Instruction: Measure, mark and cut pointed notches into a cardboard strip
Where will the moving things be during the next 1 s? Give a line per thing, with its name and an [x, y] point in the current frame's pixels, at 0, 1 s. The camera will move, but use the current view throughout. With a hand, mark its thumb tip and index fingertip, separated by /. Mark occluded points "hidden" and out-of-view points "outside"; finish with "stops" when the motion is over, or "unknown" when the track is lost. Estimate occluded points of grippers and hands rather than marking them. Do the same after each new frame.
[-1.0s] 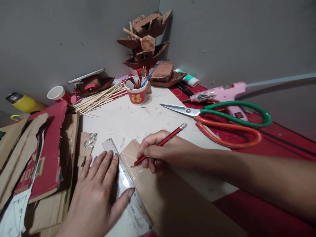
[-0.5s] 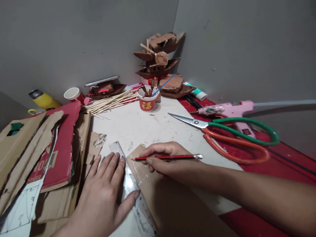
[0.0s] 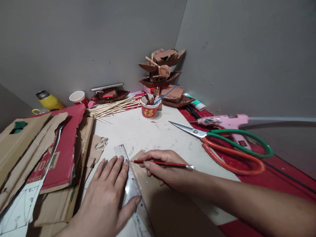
right hand: [143, 164]/[135, 164] [147, 169]/[140, 174]

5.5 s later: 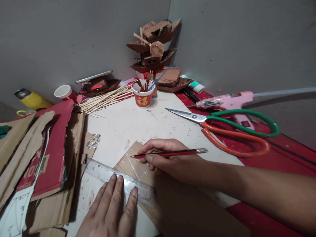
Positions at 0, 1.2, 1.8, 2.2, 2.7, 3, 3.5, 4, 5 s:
red and black pencil: [169, 153] [137, 156] [138, 156] [154, 163] [167, 172] [171, 176] [174, 154] [168, 161] [158, 167]
clear plastic ruler: [118, 181] [115, 178] [117, 181] [119, 180] [119, 180] [119, 180] [118, 188] [119, 182] [118, 178]
left hand: [114, 211]/[135, 190] [126, 211]/[136, 190] [140, 233]/[134, 190] [139, 231]/[133, 189] [138, 232]/[133, 190] [139, 232]/[134, 190] [131, 223]/[131, 197] [132, 220]/[136, 194] [132, 216]/[136, 189]
right hand: [143, 160]/[137, 158] [124, 169]/[120, 171] [129, 170]/[131, 177] [146, 177]/[145, 183] [153, 180]/[153, 191] [152, 181]/[151, 195] [142, 150]/[137, 151] [138, 159]/[131, 156] [131, 171]/[120, 174]

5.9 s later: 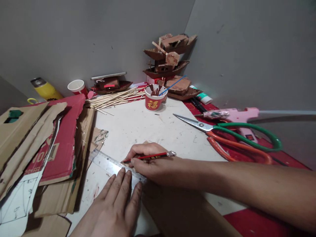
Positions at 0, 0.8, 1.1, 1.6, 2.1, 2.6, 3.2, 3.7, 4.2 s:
red and black pencil: [149, 157] [170, 171] [182, 173] [222, 162] [208, 169] [203, 167] [240, 187] [305, 221] [175, 195]
clear plastic ruler: [122, 172] [123, 172] [123, 172] [121, 180] [124, 207] [127, 222] stops
pencil-marked cardboard strip: [175, 205] [175, 205] [175, 205] [175, 205] [175, 205] [193, 214] [213, 215] hidden hidden
left hand: [146, 228]/[140, 184] [142, 230]/[139, 184] [142, 229]/[138, 184] [139, 209]/[135, 184] [127, 180]/[122, 168] [134, 184]/[123, 170] [130, 203]/[120, 187] outside/[181, 199] [158, 232]/[134, 209]
right hand: [135, 162]/[127, 166] [155, 178]/[158, 187] [162, 178]/[159, 191] [174, 155]/[166, 157] [180, 162]/[172, 161] [186, 170]/[177, 163] [231, 132]/[217, 125] [264, 235]/[201, 191] [173, 185]/[158, 179]

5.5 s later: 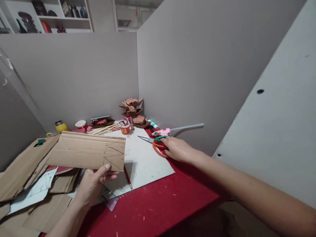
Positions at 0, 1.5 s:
pencil-marked cardboard strip: [88, 152] [100, 154]
scissors with green and orange handles: [157, 144] [142, 146]
left hand: [113, 164]/[114, 162] [117, 171]/[120, 164]
right hand: [159, 148]/[159, 143] [125, 159]/[124, 152]

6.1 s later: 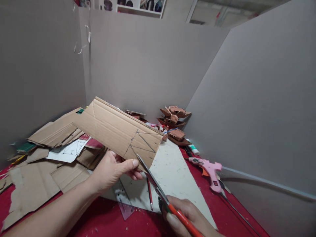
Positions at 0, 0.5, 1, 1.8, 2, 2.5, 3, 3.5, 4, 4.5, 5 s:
pencil-marked cardboard strip: [118, 134] [119, 134] [123, 137] [123, 139] [124, 139] [123, 139] [125, 139] [125, 141] [127, 142] [118, 133] [108, 122]
scissors with green and orange handles: [167, 203] [167, 203] [168, 204] [168, 204] [168, 204] [166, 202] [167, 203] [167, 204] [167, 202] [167, 200] [183, 190]
left hand: [143, 162]/[140, 165] [140, 157]/[141, 161] [143, 160]/[143, 165] [143, 160]/[145, 166] [142, 160]/[144, 169] [138, 156]/[141, 162] [141, 158]/[143, 164] [140, 159]/[143, 164] [141, 160]/[142, 171] [134, 149]/[136, 151] [120, 137]/[120, 140]
right hand: [166, 216]/[168, 227] [163, 214]/[166, 223] [162, 212]/[170, 222] [164, 210]/[169, 221] [163, 210]/[171, 221] [162, 207]/[168, 220] [162, 209]/[171, 220] [163, 210]/[172, 221] [162, 209]/[169, 220] [162, 210]/[166, 217] [181, 202]/[174, 204]

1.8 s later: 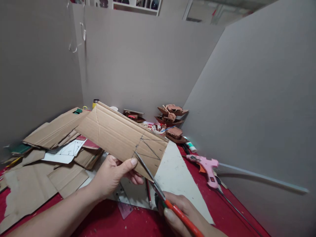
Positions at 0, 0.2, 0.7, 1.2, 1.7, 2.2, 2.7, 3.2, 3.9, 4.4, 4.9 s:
pencil-marked cardboard strip: [121, 139] [121, 139] [121, 138] [122, 139] [122, 140] [125, 142] [116, 133] [104, 121] [116, 131] [114, 132] [120, 131]
scissors with green and orange handles: [166, 202] [167, 202] [164, 200] [166, 201] [165, 202] [165, 201] [165, 199] [181, 188] [171, 191] [177, 194] [175, 197]
left hand: [141, 160]/[143, 166] [140, 160]/[142, 168] [136, 155]/[139, 162] [139, 158]/[141, 163] [138, 158]/[140, 164] [139, 160]/[140, 170] [131, 149]/[134, 151] [118, 136]/[117, 140] [137, 154]/[135, 158] [137, 155]/[132, 154] [141, 159]/[137, 156]
right hand: [162, 209]/[168, 219] [162, 208]/[170, 219] [160, 206]/[166, 218] [161, 208]/[170, 217] [161, 209]/[170, 218] [160, 208]/[167, 218] [160, 209]/[164, 215] [179, 200]/[172, 202] [165, 199]/[175, 208] [185, 210]/[173, 214] [182, 214]/[168, 211]

